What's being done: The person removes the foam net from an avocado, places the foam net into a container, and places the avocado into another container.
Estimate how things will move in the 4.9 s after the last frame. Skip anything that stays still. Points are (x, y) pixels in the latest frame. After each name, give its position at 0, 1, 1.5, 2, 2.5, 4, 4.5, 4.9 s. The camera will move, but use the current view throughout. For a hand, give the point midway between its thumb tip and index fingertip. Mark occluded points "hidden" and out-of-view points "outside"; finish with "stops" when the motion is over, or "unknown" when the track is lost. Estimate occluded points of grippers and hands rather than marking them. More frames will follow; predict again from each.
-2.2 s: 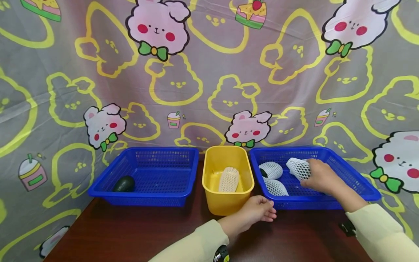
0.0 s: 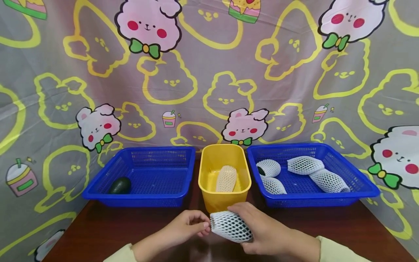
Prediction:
white foam net: (231, 226) (224, 236) (225, 236) (226, 236) (230, 236) (227, 236) (227, 235) (227, 232)
dark green avocado: (234, 227) (227, 237) (227, 237) (228, 237) (230, 237) (227, 236) (223, 235) (218, 232)
left hand: (209, 227) (209, 234) (213, 237) (213, 236) (212, 236) (207, 239) (215, 239) (212, 233)
right hand: (233, 228) (226, 238) (226, 239) (228, 236) (235, 237) (233, 240) (235, 241) (239, 233)

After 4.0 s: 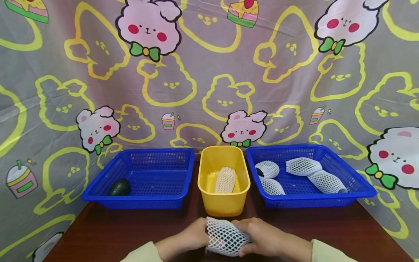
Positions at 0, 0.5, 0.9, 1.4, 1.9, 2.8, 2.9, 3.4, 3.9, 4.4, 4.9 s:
white foam net: (227, 237) (227, 236) (227, 233) (228, 235) (225, 236) (224, 235) (226, 234) (244, 222) (246, 210) (234, 172) (223, 163)
dark green avocado: (227, 237) (223, 236) (218, 232) (216, 233) (215, 235) (214, 234) (212, 232) (205, 226) (197, 223) (193, 223) (193, 222)
left hand: (207, 240) (214, 240) (212, 234) (211, 235) (211, 236) (211, 235) (210, 234) (202, 227) (194, 223) (191, 223) (189, 223)
right hand: (232, 240) (235, 242) (238, 234) (237, 232) (230, 238) (235, 237) (236, 236) (249, 225) (248, 212) (238, 174) (225, 165)

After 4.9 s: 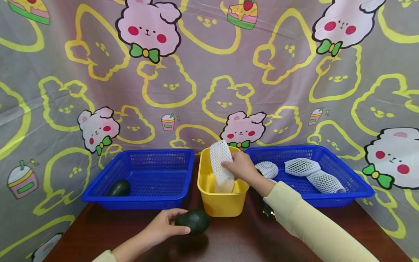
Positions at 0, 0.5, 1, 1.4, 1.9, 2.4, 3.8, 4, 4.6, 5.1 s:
white foam net: (222, 164) (216, 167) (214, 171) (212, 174) (211, 177) stops
dark green avocado: (192, 222) (192, 222) (190, 222) (189, 223) (187, 223) (176, 210) (143, 170) (140, 170) stops
left hand: (189, 222) (189, 222) (186, 222) (186, 223) (184, 223) (174, 210) (140, 170) (139, 170) (136, 171) (135, 174)
right hand: (224, 165) (220, 169) (214, 173) (212, 176) (212, 180) (213, 171) (178, 209) (177, 206) (178, 197) (178, 198)

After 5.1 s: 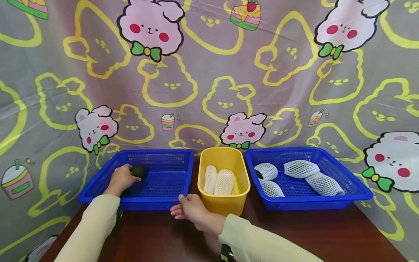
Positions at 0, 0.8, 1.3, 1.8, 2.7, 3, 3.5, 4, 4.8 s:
dark green avocado: (138, 172) (140, 177) (139, 178) (139, 178) (137, 178) (137, 178) (138, 182) stops
right hand: (178, 199) (178, 199) (177, 199) (178, 200) (178, 199) (178, 199) (178, 200) (178, 201) (185, 205)

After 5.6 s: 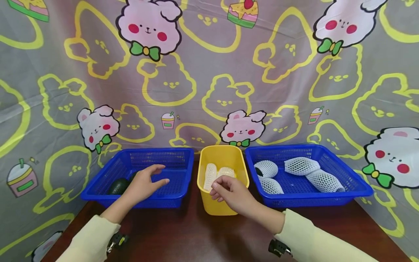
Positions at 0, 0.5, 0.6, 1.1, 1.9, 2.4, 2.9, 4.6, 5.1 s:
left hand: (166, 173) (193, 180) (199, 182) (231, 196) (261, 206) (266, 202) (268, 200) stops
right hand: (211, 188) (236, 175) (240, 173) (258, 164) (282, 160) (299, 160) (323, 166) unknown

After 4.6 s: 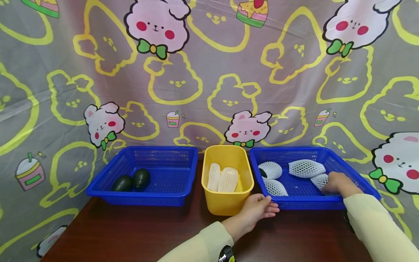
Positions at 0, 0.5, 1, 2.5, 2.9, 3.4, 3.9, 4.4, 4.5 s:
white foam net: hidden hidden (328, 170) (282, 172) (268, 186) (246, 207) (232, 224) (229, 229) (229, 230)
dark green avocado: hidden hidden (330, 171) (285, 174) (273, 189) (250, 208) (236, 225) (233, 230) (233, 231)
left hand: (272, 200) (272, 201) (272, 201) (237, 206) (222, 206) (215, 209) (209, 220) (210, 228) (211, 228)

